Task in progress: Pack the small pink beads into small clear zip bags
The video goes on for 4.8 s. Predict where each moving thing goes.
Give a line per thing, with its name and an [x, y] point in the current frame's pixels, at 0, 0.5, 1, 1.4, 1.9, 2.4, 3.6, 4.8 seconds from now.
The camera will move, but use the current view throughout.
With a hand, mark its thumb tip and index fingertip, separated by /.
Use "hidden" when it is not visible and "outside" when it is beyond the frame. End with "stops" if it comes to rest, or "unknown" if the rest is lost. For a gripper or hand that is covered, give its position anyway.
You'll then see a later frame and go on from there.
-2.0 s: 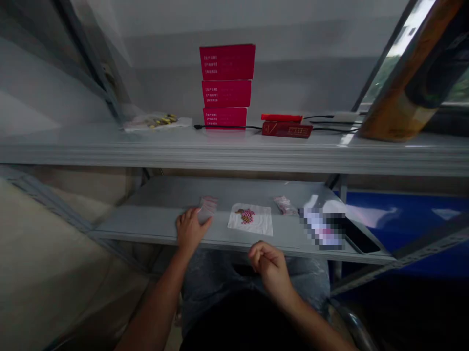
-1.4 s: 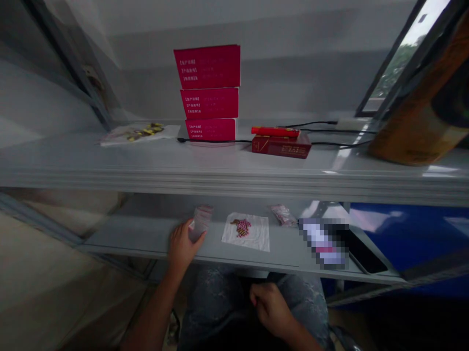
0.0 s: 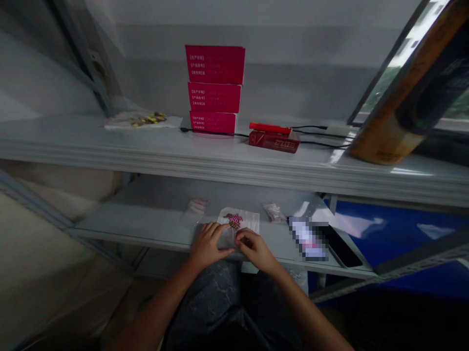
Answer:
small clear zip bag: [228, 239] [225, 242] [225, 242] [219, 240] [225, 243] [221, 231] stops
left hand: [232, 248]/[230, 228] [229, 248]/[232, 226] [228, 247]/[234, 231] [224, 239]/[227, 231] [230, 248]/[233, 228] [226, 235]/[228, 223] stops
right hand: [236, 242]/[236, 245] [238, 246]/[230, 243] [239, 254]/[225, 241] [240, 253]/[228, 241] [238, 254]/[226, 242] [239, 244]/[232, 234] [244, 218]/[241, 218] [235, 221]/[232, 224]

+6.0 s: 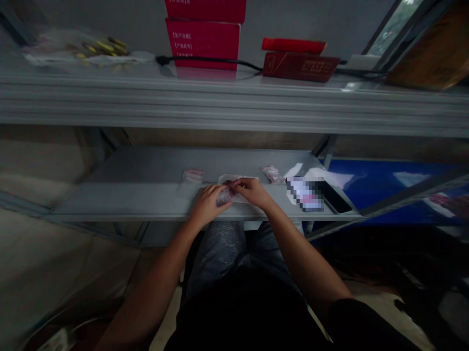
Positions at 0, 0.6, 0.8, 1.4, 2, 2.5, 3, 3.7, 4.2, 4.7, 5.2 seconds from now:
small clear zip bag: [225, 196] [223, 197] [225, 198] [198, 187] [210, 193] [211, 193] [211, 194] [210, 192] [210, 192] [211, 191] [240, 219]
pinch of small pink beads: [233, 190] [221, 190] [216, 190] [203, 190] hidden hidden hidden hidden hidden hidden [237, 231]
left hand: [230, 202]/[230, 189] [230, 203]/[229, 190] [231, 203]/[229, 190] [188, 174]/[204, 177] [207, 183]/[216, 187] [208, 182]/[216, 186] [211, 186]/[213, 186] [207, 181]/[216, 185] [207, 182]/[216, 184] [205, 183]/[214, 183] [234, 203]/[249, 208]
right hand: [236, 187]/[231, 190] [236, 194]/[235, 196] [240, 185]/[238, 187] [232, 196]/[233, 197] [233, 190]/[231, 190] [231, 199]/[230, 200] [224, 174]/[222, 178] [231, 180]/[229, 182] [228, 172]/[227, 173] [227, 177]/[222, 179] [249, 212]/[248, 218]

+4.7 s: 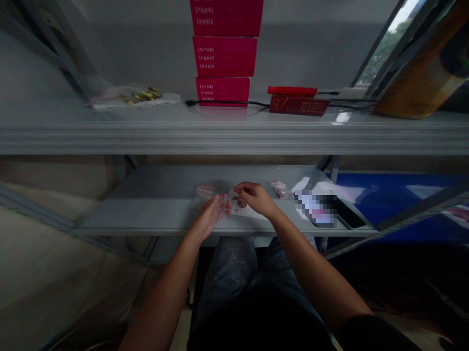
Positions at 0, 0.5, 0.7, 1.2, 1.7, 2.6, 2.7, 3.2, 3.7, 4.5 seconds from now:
small clear zip bag: [222, 206] [252, 233] [254, 238] [248, 239] stops
left hand: [217, 198]/[224, 197] [245, 217]/[259, 222] [243, 224]/[257, 227] [248, 231]/[247, 232] [253, 239]/[252, 236] [252, 237]/[250, 235] [251, 237]/[248, 234] [249, 235]/[248, 235] [248, 235]/[246, 235] [243, 231]/[242, 232]
right hand: [237, 192]/[233, 193] [260, 225]/[259, 233] [260, 230]/[259, 237] [257, 234]/[255, 238] [258, 239]/[257, 243] [258, 236]/[257, 239] stops

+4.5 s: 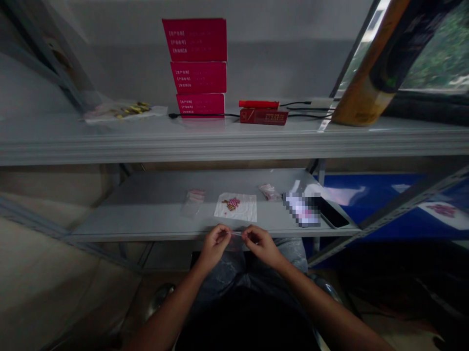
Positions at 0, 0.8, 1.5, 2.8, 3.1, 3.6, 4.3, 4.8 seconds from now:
small clear zip bag: [236, 241] [236, 241] [239, 245] [266, 201] [270, 189] stops
small clear zip bag: [193, 203] [193, 203] [193, 203] [193, 203] [193, 203] [194, 201] [216, 215] [236, 241]
left hand: [231, 233]/[230, 234] [233, 233]/[232, 236] [236, 238]/[237, 240] [225, 227]/[226, 231] [232, 236]/[234, 240] [203, 204]/[192, 196] [223, 221]/[216, 206] [238, 248]/[240, 228]
right hand: [243, 237]/[243, 239] [243, 237]/[243, 239] [241, 239]/[242, 243] [271, 194]/[270, 195] [272, 181]/[276, 181] [262, 210]/[260, 213] [249, 226]/[247, 228] [242, 243]/[242, 246]

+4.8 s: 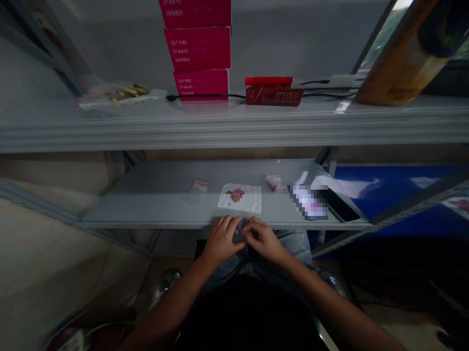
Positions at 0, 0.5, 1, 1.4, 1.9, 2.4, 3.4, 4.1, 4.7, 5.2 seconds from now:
small clear zip bag: [239, 232] [237, 237] [238, 249] [231, 233] [223, 214] [216, 196] [222, 199] [220, 209] [221, 200] [219, 201]
left hand: [241, 239]/[243, 220] [246, 246]/[246, 225] [239, 252]/[248, 244] [239, 252]/[254, 243] [235, 243]/[247, 235] [220, 202]/[219, 188] [227, 202]/[222, 189] [223, 198]/[228, 203] [224, 202]/[227, 198] [225, 203]/[224, 197]
right hand: [245, 234]/[244, 237] [243, 250]/[237, 240] [234, 271]/[233, 256] [235, 269]/[231, 259] [235, 259]/[228, 247] [244, 211]/[239, 206] [233, 192]/[228, 191] [231, 200]/[229, 204] [230, 199]/[228, 202] [245, 189]/[239, 188]

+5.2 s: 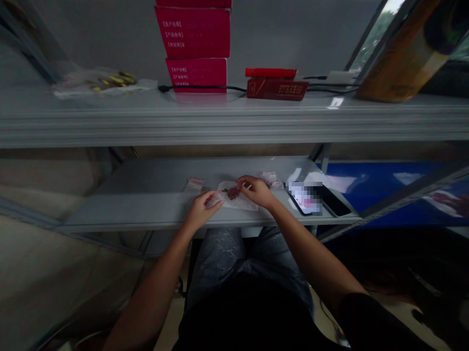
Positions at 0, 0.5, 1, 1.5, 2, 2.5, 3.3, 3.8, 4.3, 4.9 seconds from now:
left hand: [222, 202]/[221, 196] [228, 210]/[226, 200] stops
right hand: [241, 188]/[236, 186] [240, 193]/[243, 193] [244, 186]/[241, 188] [239, 196]/[240, 196] [241, 189]/[240, 191] [237, 196]/[238, 198] [238, 196]/[240, 197] [240, 195]/[240, 196] [234, 192]/[231, 196] [231, 200]/[230, 200]

